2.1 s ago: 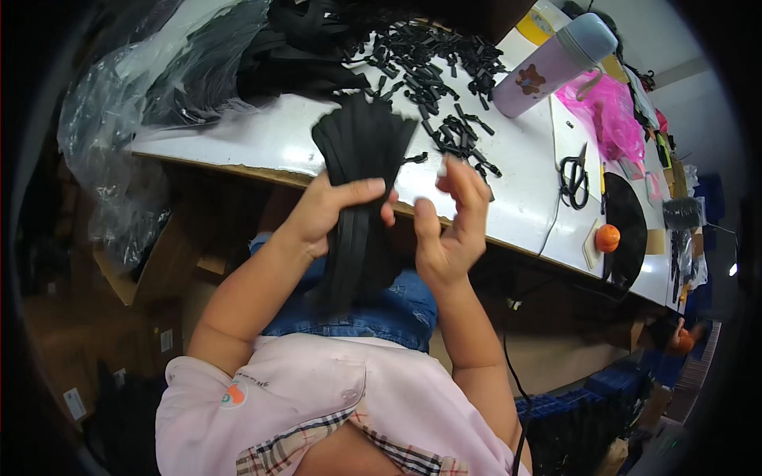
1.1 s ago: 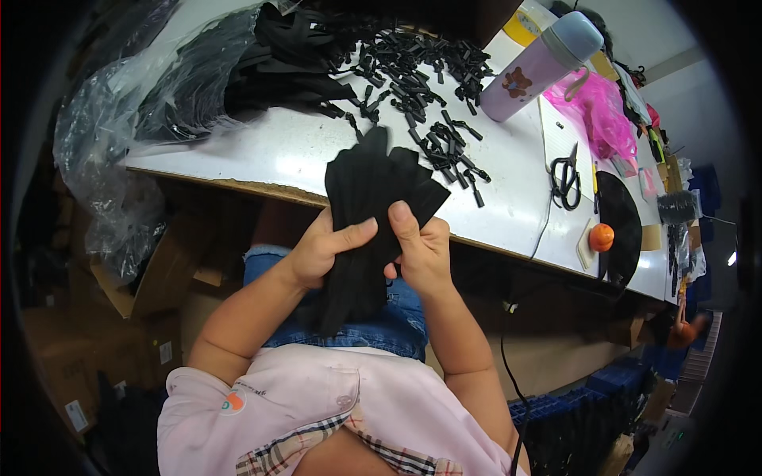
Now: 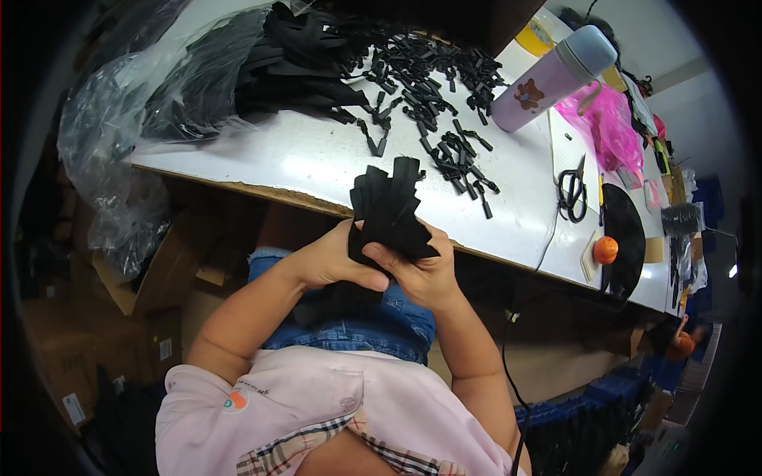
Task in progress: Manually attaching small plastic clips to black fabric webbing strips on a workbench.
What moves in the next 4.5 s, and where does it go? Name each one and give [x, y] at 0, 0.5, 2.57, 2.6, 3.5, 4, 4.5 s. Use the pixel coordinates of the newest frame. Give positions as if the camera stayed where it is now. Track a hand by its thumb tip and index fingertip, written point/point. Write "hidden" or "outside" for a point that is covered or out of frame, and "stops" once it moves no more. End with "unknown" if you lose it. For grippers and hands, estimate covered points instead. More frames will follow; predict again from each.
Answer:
bundle of black webbing strips: [381, 232] [375, 243] [375, 224] [377, 226] [367, 227] [377, 228] [361, 233]
left hand: [376, 279]/[404, 234] [387, 283]/[401, 267] [396, 244]/[399, 241] [399, 247]/[402, 241] [396, 254]/[398, 226] [395, 258]/[398, 244] [395, 268]/[403, 240]
right hand: [368, 252]/[371, 241] [378, 221]/[375, 171] [438, 182]/[450, 153] [428, 201]/[439, 169] [400, 252]/[412, 239] [403, 241]/[411, 228] [405, 251]/[412, 255]

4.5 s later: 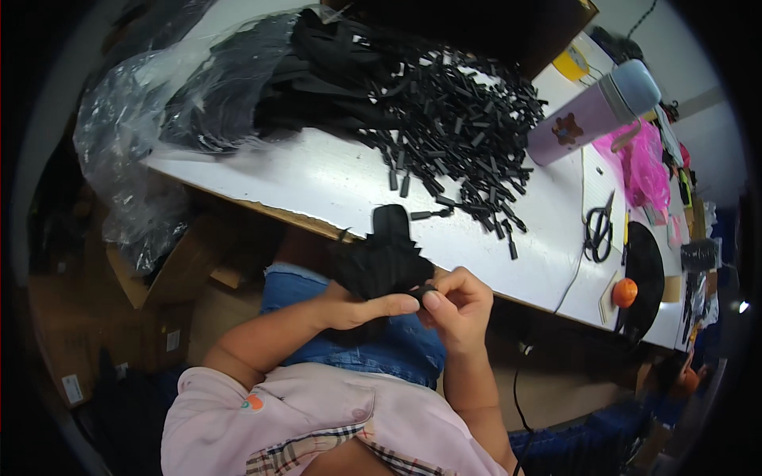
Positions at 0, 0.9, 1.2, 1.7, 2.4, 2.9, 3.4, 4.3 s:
bundle of black webbing strips: [381, 269] [363, 244] [372, 246] [396, 263] [372, 253] [376, 257] [380, 261] [387, 264]
small black plastic clip: [430, 214] [430, 214] [432, 223] [430, 241] [428, 269] hidden hidden hidden
left hand: [412, 309]/[423, 279] [392, 264]/[392, 240] [402, 271]/[402, 243] [409, 282]/[412, 265] [404, 275]/[411, 255] [408, 273]/[417, 256] [412, 284]/[415, 257] [406, 288]/[416, 265]
right hand: [424, 292]/[431, 296] [456, 233]/[450, 209] [457, 243]/[456, 227] [426, 277]/[432, 271] [422, 277]/[422, 274] [417, 274]/[418, 272] [418, 277]/[418, 273] [412, 286]/[421, 279]

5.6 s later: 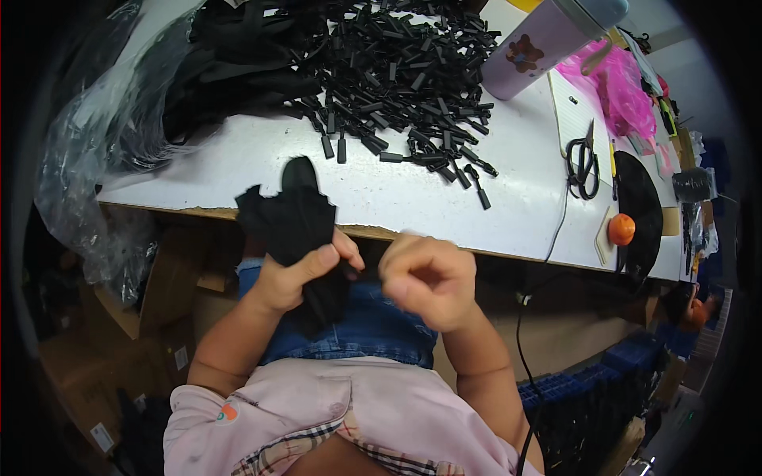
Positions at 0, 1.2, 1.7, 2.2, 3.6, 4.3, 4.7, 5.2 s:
bundle of black webbing strips: [298, 232] [331, 229] [339, 243] [349, 236] [329, 233] [317, 232] [316, 218] [330, 230]
left hand: [341, 256]/[353, 249] [370, 255]/[365, 240] [373, 260]/[374, 241] [370, 263]/[374, 244] [364, 253]/[373, 231] [360, 253]/[361, 239] [351, 242]/[353, 231] [360, 268]/[361, 245]
right hand: [386, 290]/[387, 286] [480, 182]/[482, 177] [398, 245]/[401, 233] [379, 254]/[384, 246] [378, 250]/[383, 245] [374, 258]/[378, 247] [359, 278]/[362, 258] [388, 245]/[390, 234]

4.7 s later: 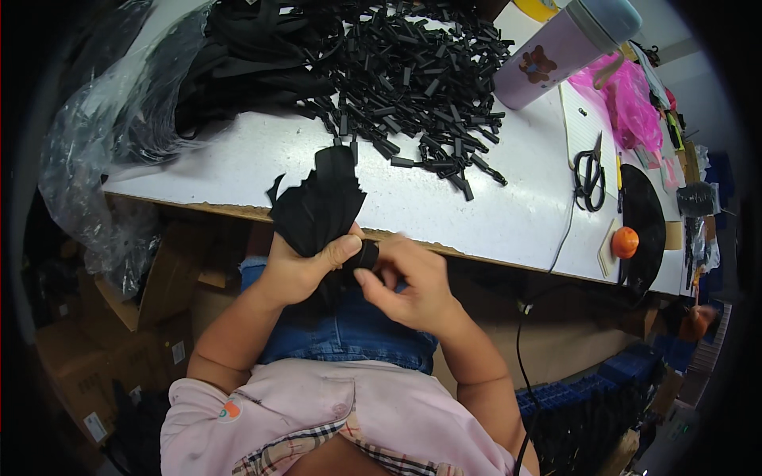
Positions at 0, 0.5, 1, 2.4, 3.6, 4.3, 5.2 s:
bundle of black webbing strips: [321, 220] [335, 233] [322, 246] [319, 229] [350, 237] [345, 240] [322, 237]
small black plastic clip: [408, 164] [408, 164] [408, 164] [416, 193] [440, 208] stops
left hand: [356, 245]/[358, 234] [364, 272]/[365, 248] [369, 267]/[366, 239] [356, 247]/[358, 226] [382, 260]/[385, 239] [378, 256]/[379, 240] [369, 255]/[374, 227]
right hand: [362, 281]/[366, 262] [393, 250]/[396, 239] [395, 261]/[397, 252] [430, 185]/[436, 180] [391, 255]/[398, 244] [392, 251]/[398, 239] [385, 253]/[391, 243]

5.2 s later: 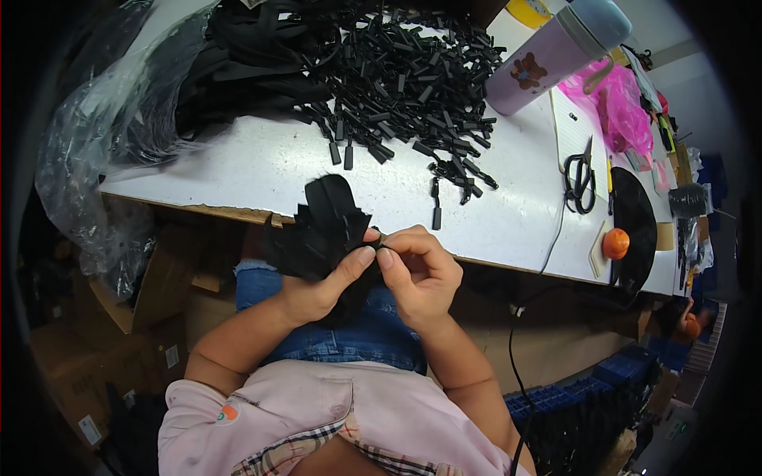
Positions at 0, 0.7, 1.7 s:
bundle of black webbing strips: [321, 238] [326, 238] [327, 224]
left hand: [367, 256]/[372, 229] [368, 258]/[372, 235] [358, 257]/[359, 222]
right hand: [382, 254]/[389, 245] [380, 260]/[380, 257] [359, 253]/[363, 223]

